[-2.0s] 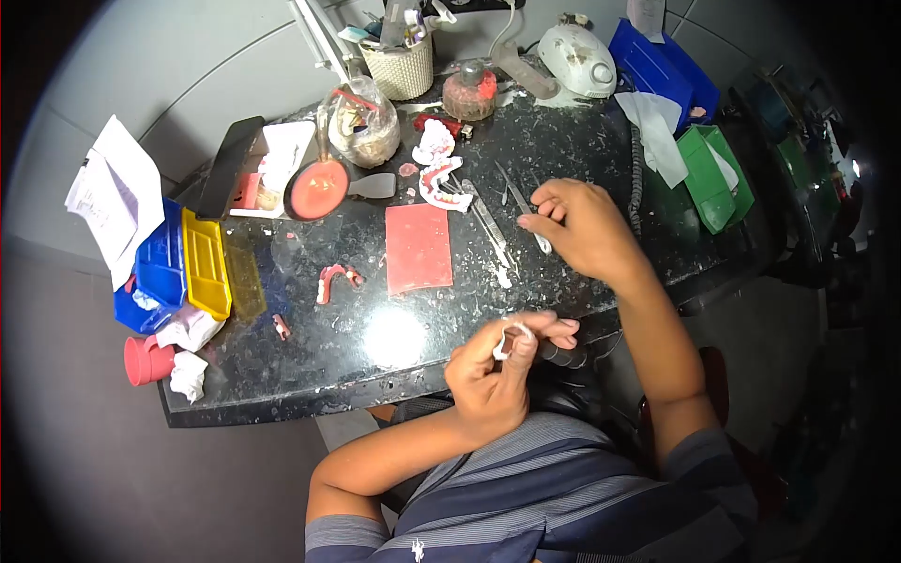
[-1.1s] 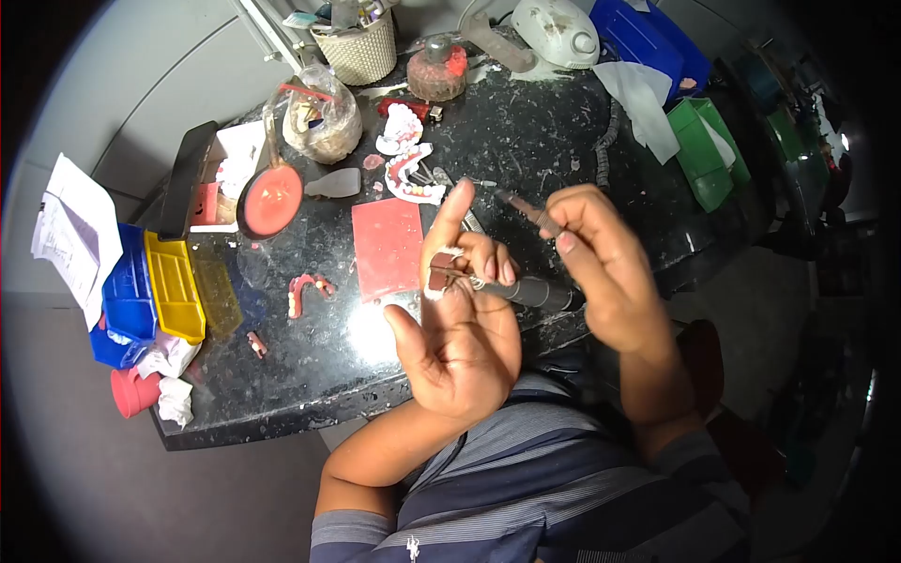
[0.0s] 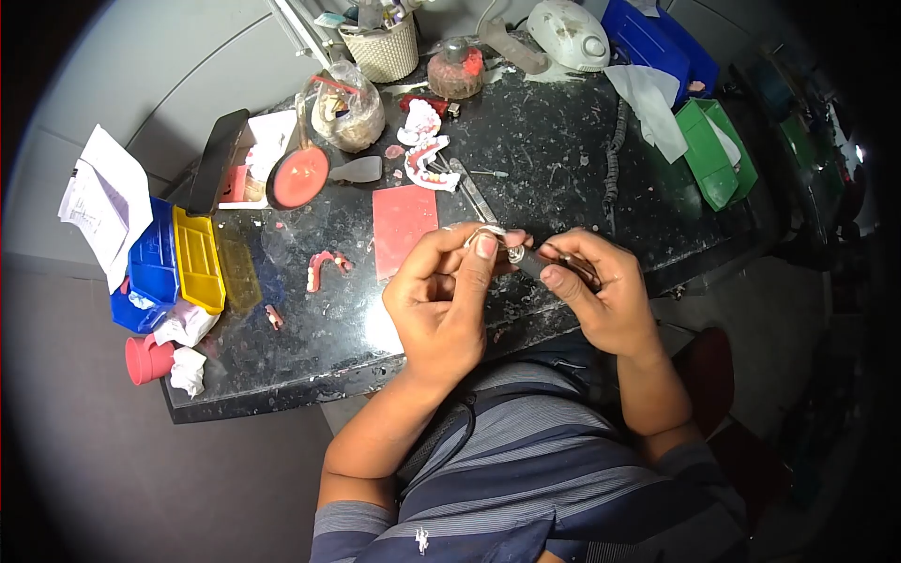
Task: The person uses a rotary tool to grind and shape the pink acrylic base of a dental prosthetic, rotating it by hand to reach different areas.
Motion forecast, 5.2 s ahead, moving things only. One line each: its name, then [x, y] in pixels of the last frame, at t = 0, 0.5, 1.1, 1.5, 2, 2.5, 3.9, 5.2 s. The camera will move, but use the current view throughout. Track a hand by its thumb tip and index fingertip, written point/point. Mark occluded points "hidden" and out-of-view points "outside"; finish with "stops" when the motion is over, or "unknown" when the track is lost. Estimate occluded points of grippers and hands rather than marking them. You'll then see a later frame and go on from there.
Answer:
metal scalpel: [556, 262] [535, 263] [507, 278] [509, 275] [502, 280] [501, 275] [553, 206] [572, 218]
gray rotary tool handpiece: [539, 266] [528, 280] [513, 288] [510, 288] [506, 291] [506, 288] [542, 274] [559, 249]
white-edged sandpaper strip: [483, 235] [469, 255] [463, 273] [463, 273] [459, 275] [456, 271] hidden [456, 295]
left hand: [486, 243]/[490, 230] [470, 261]/[470, 245] [456, 274]/[459, 262] [454, 279]/[457, 264] [469, 273]/[462, 267] [464, 270]/[459, 254] [473, 256]/[477, 235] [447, 304]/[453, 285]
right hand: [542, 268]/[543, 258] [557, 282]/[547, 252] [527, 287]/[520, 265] [519, 283]/[524, 273] [517, 283]/[524, 276] [516, 279]/[526, 272] [561, 221]/[571, 223] [534, 280]/[543, 251]

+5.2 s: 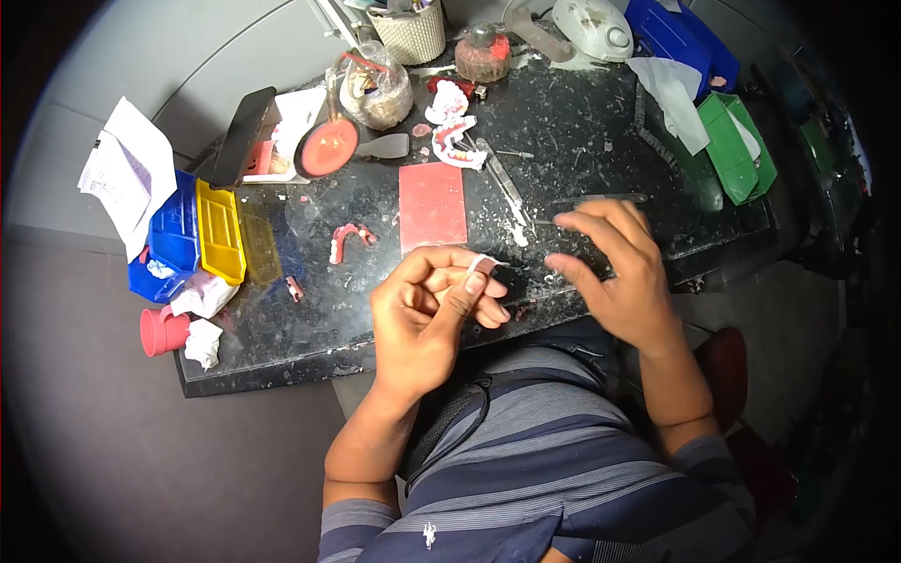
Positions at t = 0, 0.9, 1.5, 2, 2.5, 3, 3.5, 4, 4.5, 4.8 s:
gray rotary tool handpiece: [584, 225] [603, 227] [612, 228] [596, 250] [580, 272] [579, 275] [581, 301] [590, 304] [569, 279] [563, 282]
white-edged sandpaper strip: [481, 266] [475, 279] [475, 265] [478, 262] [481, 263] [485, 266] [527, 283] [531, 288] [483, 277] [486, 281]
small reddish sandpaper scrap: hidden [536, 243] [562, 121] stops
left hand: [472, 274]/[479, 256] [463, 265]/[477, 261] [471, 265]/[483, 248] [466, 260]/[477, 242] [474, 263]/[477, 250] [480, 269]/[481, 255] [518, 289]/[520, 266] [522, 288]/[525, 289] [474, 267]/[473, 270] [479, 273]/[476, 276]
right hand: [559, 255]/[568, 227] [551, 236]/[543, 219] [594, 228]/[606, 192] [592, 252]/[599, 228] [574, 283]/[584, 257] [577, 287]/[584, 260] [545, 294]/[550, 272] [542, 302]/[550, 281] [555, 298]/[569, 265] [553, 296]/[566, 268]

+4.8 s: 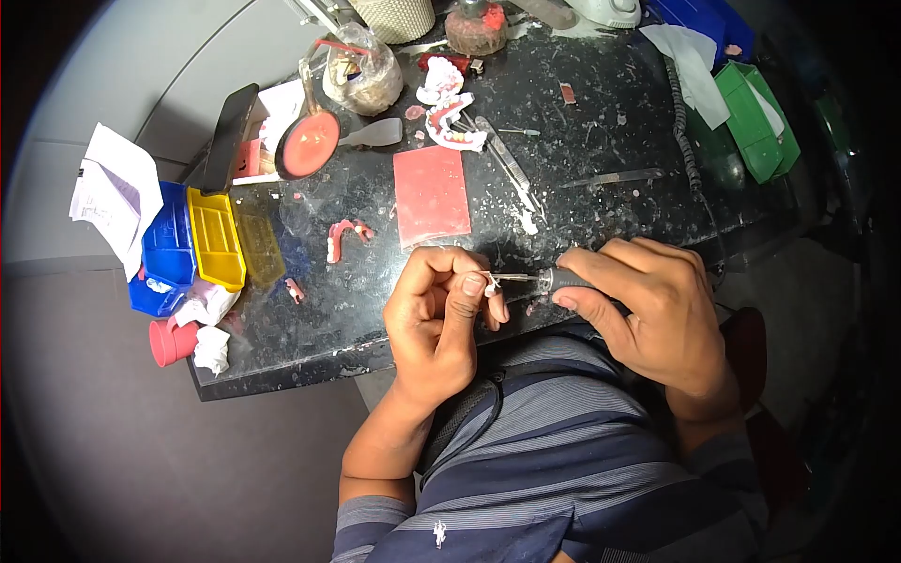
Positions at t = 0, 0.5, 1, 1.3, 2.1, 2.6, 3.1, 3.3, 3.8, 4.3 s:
white-edged sandpaper strip: [489, 281] [487, 280] [488, 283] [488, 280] [498, 276] [501, 285] [509, 287] [505, 293] [495, 256] [524, 207]
left hand: [480, 274]/[477, 276] [475, 273]/[476, 273] [477, 274]/[476, 279] [475, 272]/[477, 278] [482, 269]/[488, 270] [490, 271]/[497, 288] [493, 271]/[491, 284] [495, 268]/[486, 286] [471, 239]/[484, 235] [550, 202]/[572, 230]
right hand: [563, 298]/[577, 265] [564, 298]/[580, 269] [565, 299]/[581, 272] [565, 295]/[582, 273] [563, 298]/[578, 272] [560, 302]/[572, 281] [563, 308]/[574, 281] [556, 314]/[568, 281] [551, 292]/[565, 257] [637, 226]/[640, 199]

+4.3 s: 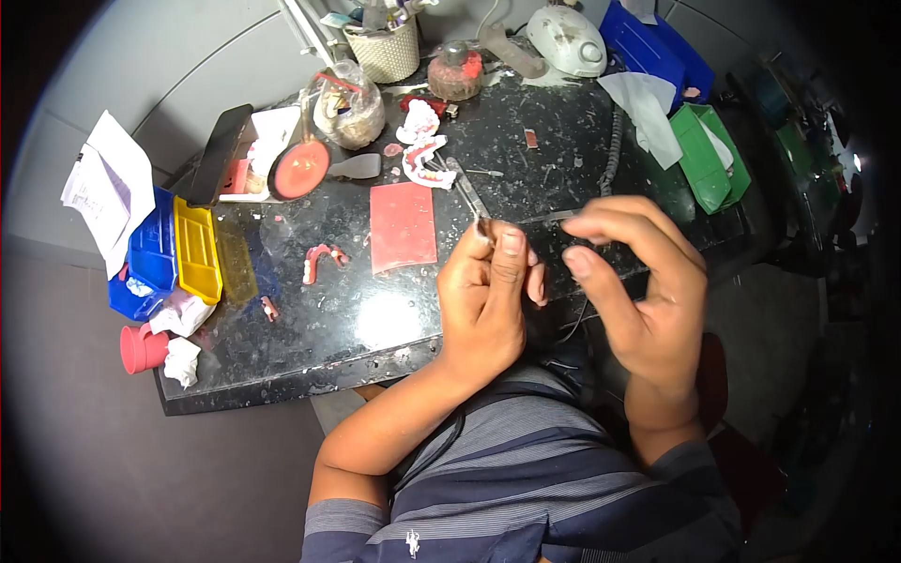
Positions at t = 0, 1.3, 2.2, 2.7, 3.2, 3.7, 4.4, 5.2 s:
metal scalpel: [556, 215] hidden hidden [551, 218] [512, 211] [490, 222] stops
gray rotary tool handpiece: [532, 293] [516, 287] [514, 295] [505, 286] [503, 283] [512, 288] stops
white-edged sandpaper strip: [487, 235] [475, 207] [470, 203] [455, 205] [435, 203] [443, 203] stops
left hand: [509, 230]/[528, 255] [481, 219]/[471, 208] [473, 221]/[472, 209] [455, 213]/[467, 200] [433, 210]/[448, 203] [435, 209]/[452, 202] [436, 206]/[453, 200] [444, 209]/[456, 209]
right hand: [581, 248]/[583, 225] [497, 204]/[502, 205] [495, 209]/[495, 208] [562, 219]/[565, 211] [529, 217]/[517, 195] [530, 239]/[517, 216] stops

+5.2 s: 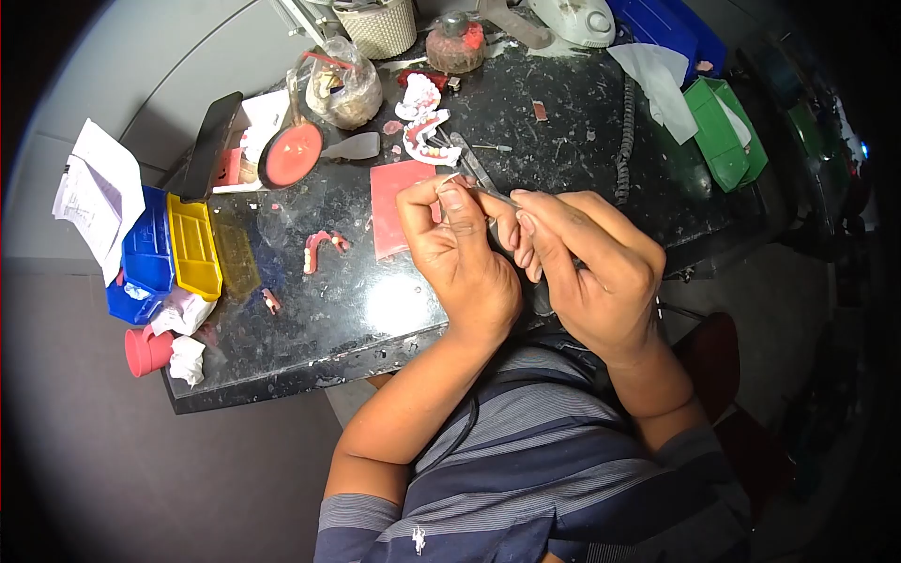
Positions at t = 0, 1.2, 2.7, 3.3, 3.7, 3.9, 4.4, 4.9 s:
metal scalpel: [500, 197] [562, 115] stops
gray rotary tool handpiece: [525, 279] [538, 343] [566, 81] [553, 119] [562, 127] [541, 138] [545, 124] [550, 115]
white-edged sandpaper strip: [450, 183] [407, 277] [441, 70] [409, 105] [420, 165] [413, 185] [417, 170] [421, 148]
pink U-shaped partial denture: [321, 238] [321, 238] [329, 236] [362, 257] [392, 192] [390, 199] [397, 201] [401, 201]
left hand: [450, 189]/[463, 189] [373, 302]/[451, 261] [324, 263]/[308, 235] [345, 255]/[346, 218] [344, 183]/[384, 158] [351, 193]/[382, 163] [329, 184]/[381, 165] [352, 206]/[382, 169]
right hand: [543, 223]/[529, 196] [513, 420]/[512, 298] [551, 48]/[492, 49] [495, 128]/[470, 91] [499, 151]/[481, 132] [484, 172]/[473, 157] [494, 152]/[476, 137] [506, 128]/[490, 109]

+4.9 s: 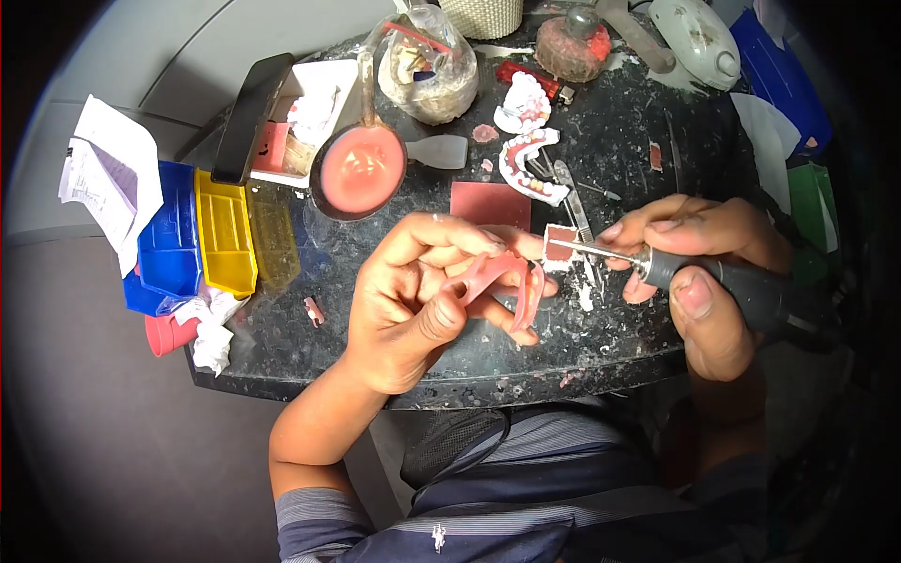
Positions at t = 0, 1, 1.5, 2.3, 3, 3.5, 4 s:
gray rotary tool handpiece: [732, 286] [674, 330] [673, 344] [680, 336] [672, 350] [675, 328] [673, 327]
white-edged sandpaper strip: [559, 245] [499, 289] [495, 295] [500, 295] [501, 268] [510, 245] [509, 243]
left hand: [451, 307]/[490, 238] [488, 326]/[475, 246] [484, 320]/[472, 239] [487, 318]/[476, 244] [483, 329]/[458, 253] [479, 328]/[456, 259] [489, 330]/[456, 253]
right hand: [681, 280]/[658, 218] [604, 337]/[592, 282] [603, 336]/[592, 287] [604, 329]/[593, 290] [599, 330]/[599, 274] [609, 307]/[605, 252] [606, 315]/[604, 260]

